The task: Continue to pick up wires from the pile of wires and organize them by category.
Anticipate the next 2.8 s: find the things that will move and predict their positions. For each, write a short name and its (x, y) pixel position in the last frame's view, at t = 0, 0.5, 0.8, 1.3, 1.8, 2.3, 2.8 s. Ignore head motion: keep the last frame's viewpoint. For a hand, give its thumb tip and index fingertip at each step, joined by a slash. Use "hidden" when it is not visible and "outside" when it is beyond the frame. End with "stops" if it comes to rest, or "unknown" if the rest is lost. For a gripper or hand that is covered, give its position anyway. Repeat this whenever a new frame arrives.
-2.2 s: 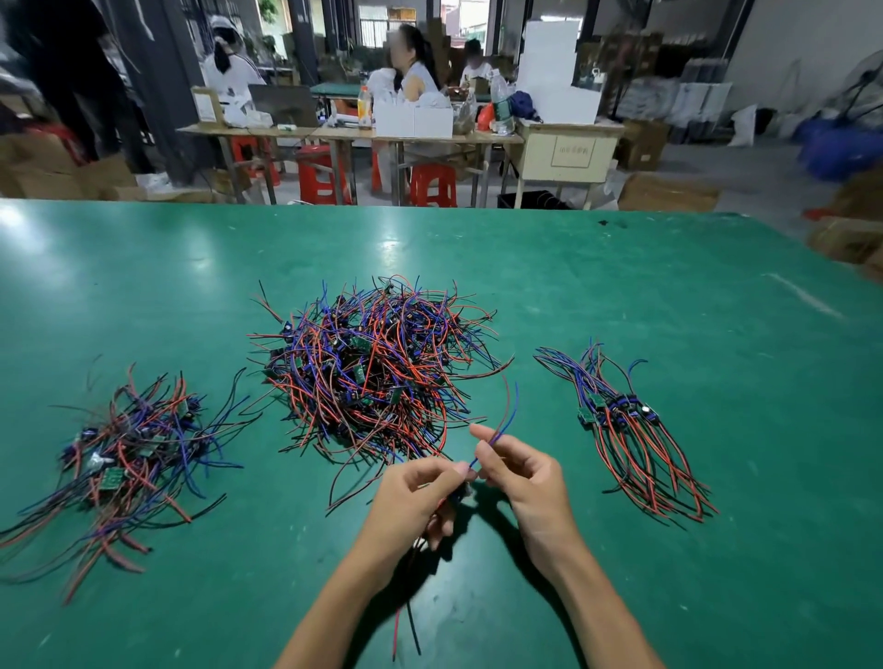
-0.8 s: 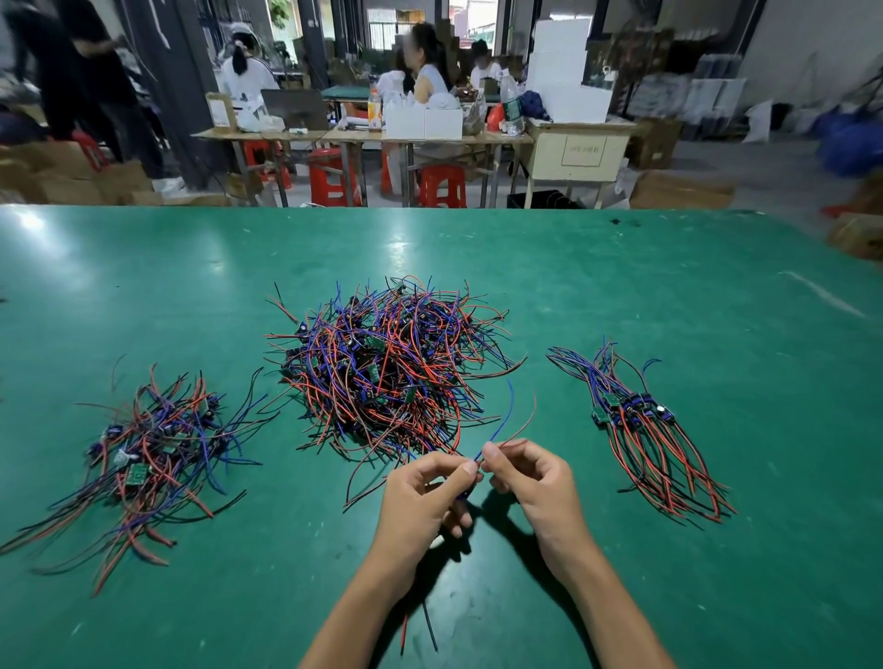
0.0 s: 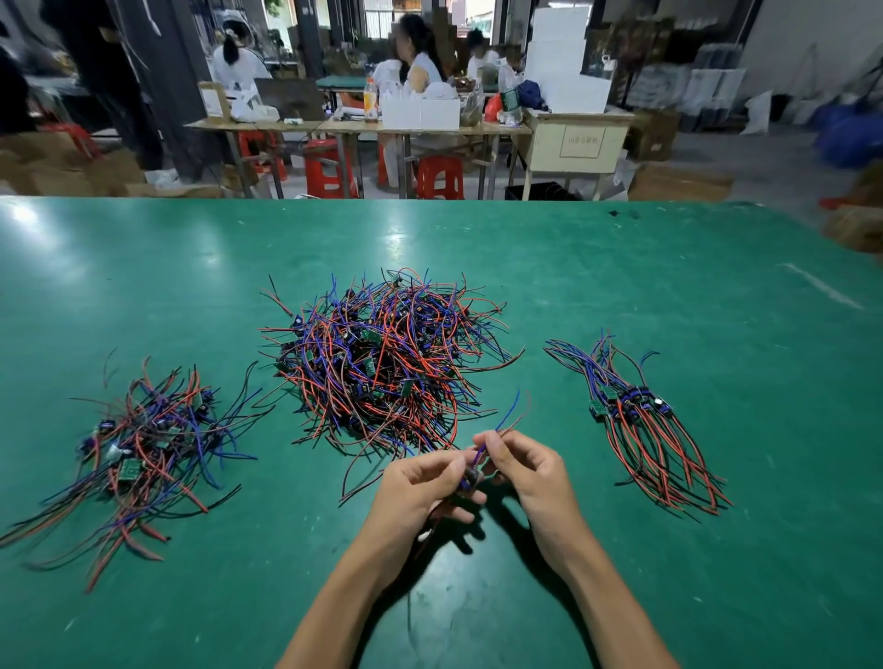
small circuit board with colored wires: (468, 481) (470, 489) (472, 492) (470, 496) (468, 504) (464, 502) (436, 448)
left hand: (466, 461)/(482, 461) (476, 468)/(485, 477) (477, 468)/(490, 464) (480, 471)/(489, 490) (486, 489)/(491, 504) (480, 478)/(492, 486) (431, 427)/(442, 427)
right hand: (486, 437)/(471, 447) (476, 443)/(459, 458) (477, 440)/(451, 448) (485, 446)/(464, 453) (523, 424)/(502, 431) (548, 405)/(503, 401) (418, 507)/(429, 478)

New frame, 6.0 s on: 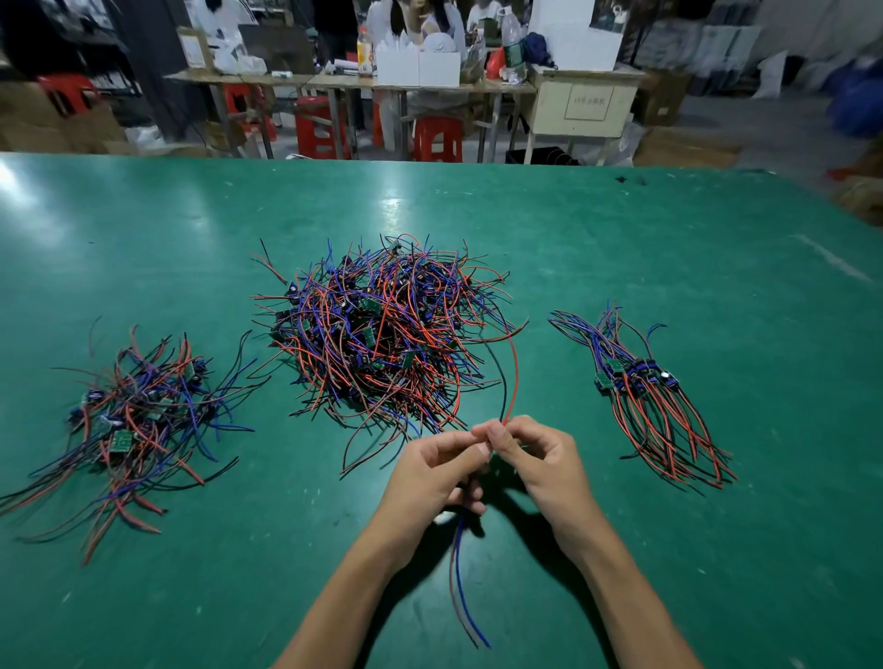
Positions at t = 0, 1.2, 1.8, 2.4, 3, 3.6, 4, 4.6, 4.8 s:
small circuit board with colored wires: (479, 466) (486, 495) (500, 450) (542, 416) (553, 421) (519, 405) (597, 319) (719, 376) (719, 376)
left hand: (490, 453)/(495, 466) (504, 476)/(509, 502) (492, 451)/(505, 449) (447, 448)/(453, 427) (434, 448)/(439, 423) (403, 415)/(404, 400) (393, 400)/(396, 393) (381, 396)/(385, 390) (376, 398)/(380, 391)
right hand: (489, 424)/(476, 437) (563, 406)/(556, 408) (523, 402)/(504, 425) (594, 387)/(565, 398) (596, 388)/(576, 369) (561, 397)/(542, 398) (613, 341)/(615, 332) (567, 387)/(571, 373) (649, 367)/(656, 339)

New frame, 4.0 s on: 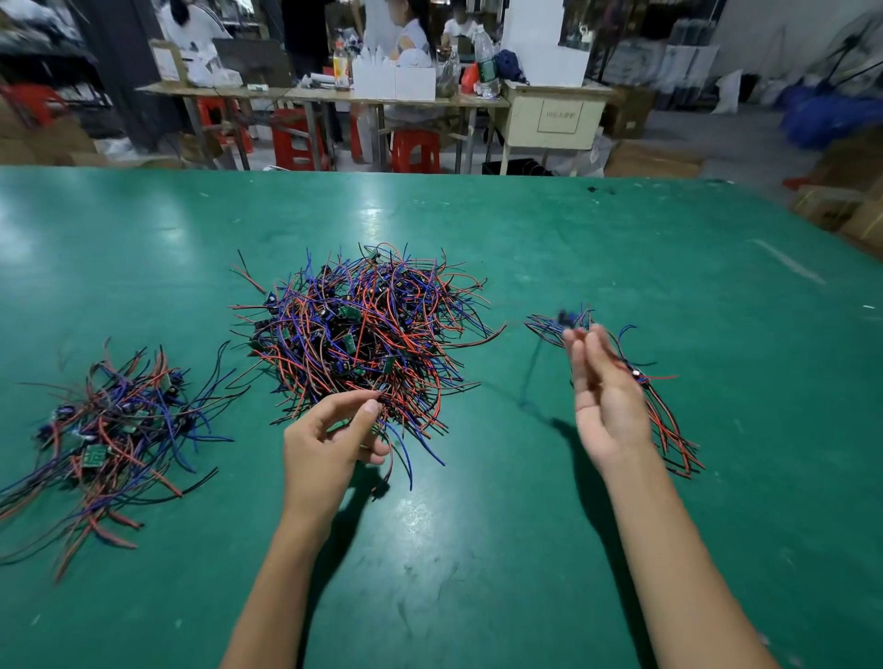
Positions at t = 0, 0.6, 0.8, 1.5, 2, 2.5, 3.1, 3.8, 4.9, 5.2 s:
small circuit board with colored wires: (568, 320) (684, 371) (684, 371) (647, 377) hidden hidden hidden hidden hidden hidden
small circuit board with colored wires: hidden hidden hidden hidden hidden (456, 368) (445, 405) (474, 417) (445, 418) (461, 433)
left hand: (374, 405)/(377, 397) (362, 401)/(366, 395) (357, 403)/(361, 396) (363, 405)/(367, 397) (364, 407)/(370, 401) (417, 432)/(422, 421) (448, 420)/(445, 399) (461, 431)/(466, 416) (431, 422)/(439, 426) (447, 441)/(452, 440)
right hand: (584, 341)/(586, 332) (544, 387)/(547, 373) (620, 366)/(625, 339) (640, 331)/(637, 337) (558, 341)/(557, 323) (495, 374)/(498, 376) (510, 394)/(502, 389) (486, 393)/(470, 395) (496, 404)/(479, 411) (463, 406)/(458, 416)

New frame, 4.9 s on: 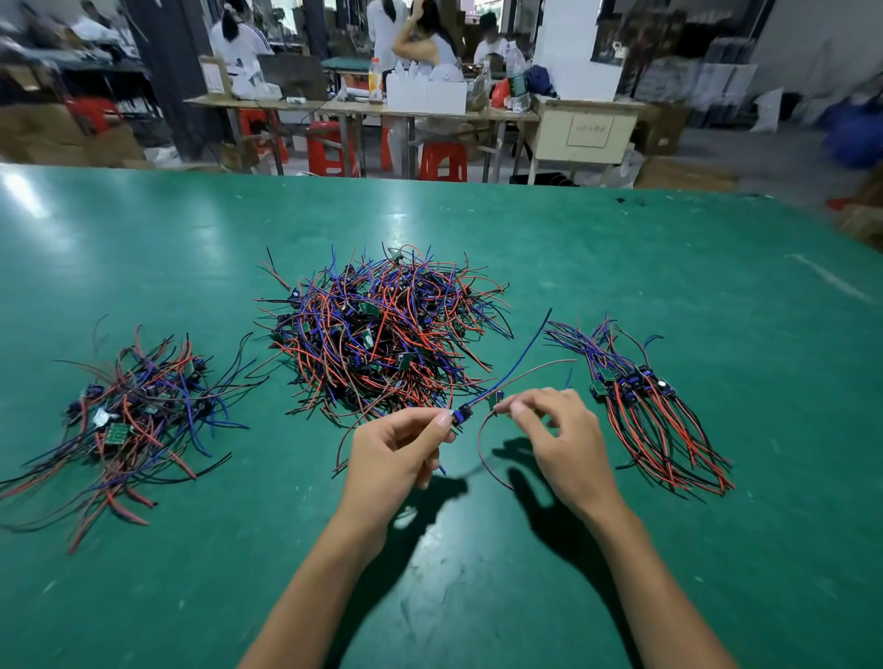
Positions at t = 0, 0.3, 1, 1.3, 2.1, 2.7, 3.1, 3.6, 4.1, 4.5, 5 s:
small circuit board with colored wires: (461, 414) (477, 431) (461, 456) (456, 457) (461, 448) (469, 466) (466, 469) (432, 410) (460, 407) (482, 424) (444, 450)
left hand: (446, 417)/(454, 422) (462, 438)/(468, 438) (462, 438)/(478, 458) (457, 430)/(474, 444) (463, 431)/(481, 443) (480, 450)/(494, 483) (479, 457)/(494, 486) (420, 390)/(438, 391) (449, 409)/(448, 408) (440, 399)/(457, 398) (454, 422)/(474, 425)
right hand: (515, 403)/(497, 410) (480, 404)/(475, 414) (464, 420)/(455, 432) (470, 416)/(457, 426) (467, 412)/(444, 413) (531, 397)/(507, 397) (530, 390)/(526, 394) (432, 445)/(432, 414) (485, 390)/(471, 413) (485, 391)/(489, 424) (459, 409)/(451, 409)

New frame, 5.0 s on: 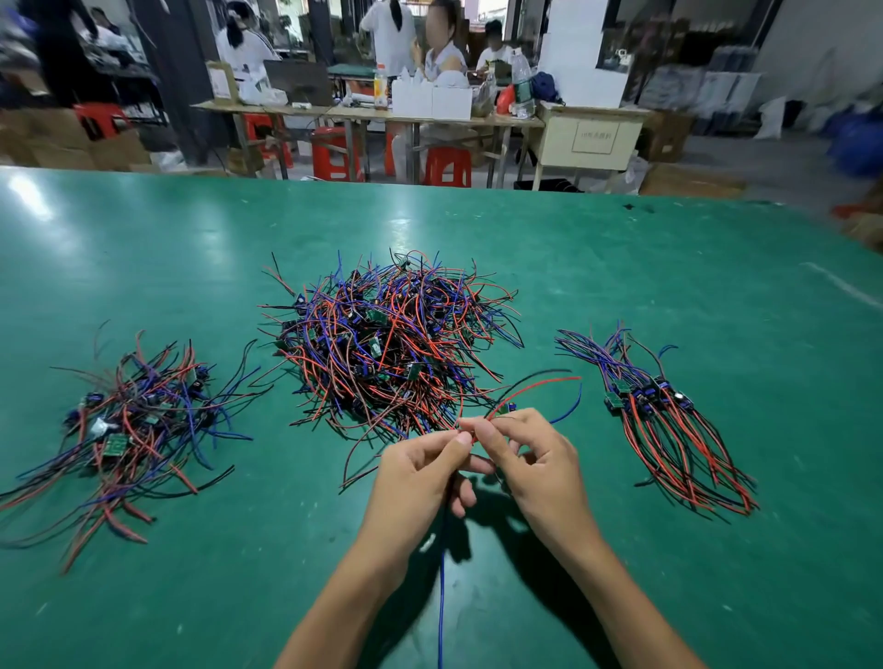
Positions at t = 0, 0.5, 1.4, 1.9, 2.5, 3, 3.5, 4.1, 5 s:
small circuit board with colored wires: (457, 466) (480, 481) (483, 452) (492, 426) (498, 418) (613, 346) (649, 401) hidden hidden
small circuit board with colored wires: (508, 408) (508, 408) (508, 408) (508, 408) (508, 408) (508, 408) (508, 408) (508, 422) (453, 442)
left hand: (467, 436)/(488, 440) (480, 462)/(501, 481) (468, 439)/(476, 433) (453, 437)/(461, 421) (460, 432)/(471, 429) (414, 412)/(425, 401) (438, 437)/(459, 432) (456, 448)/(478, 449) (452, 403)/(494, 427)
right hand: (473, 423)/(464, 423) (512, 412)/(493, 427) (524, 403)/(509, 407) (545, 398)/(533, 383) (556, 387)/(548, 396) (678, 359)/(664, 370) (677, 368)/(770, 344) (514, 429)/(515, 427) (475, 439)/(457, 423)

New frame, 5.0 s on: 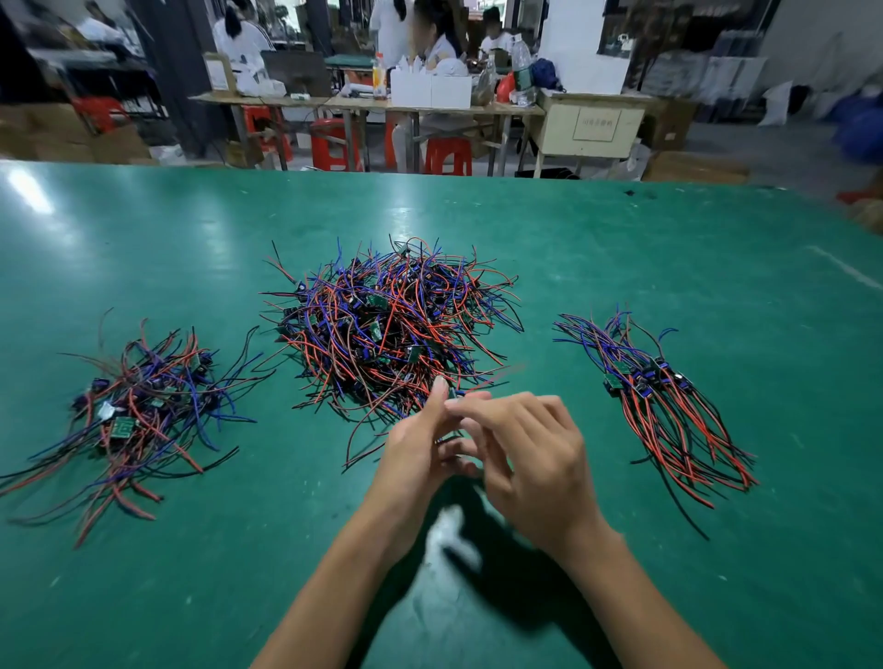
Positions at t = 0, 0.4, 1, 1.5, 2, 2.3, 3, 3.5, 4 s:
small circuit board with colored wires: (453, 418) (444, 410) (481, 415) (502, 395) (519, 446) (523, 463) (492, 468) (489, 493) (490, 508)
left hand: (451, 381)/(493, 405) (452, 396)/(461, 380) (467, 419)/(470, 405) (429, 380)/(420, 368) (397, 376)/(417, 374) (418, 385)/(447, 391) (484, 434)/(503, 453) (498, 458)/(513, 477) (509, 481)/(521, 497)
right hand: (474, 415)/(456, 399) (480, 418)/(466, 418) (491, 393)/(474, 399) (532, 375)/(530, 375) (514, 399)/(505, 394) (506, 400)/(498, 415) (474, 403)/(464, 413) (506, 402)/(490, 411) (552, 391)/(543, 397)

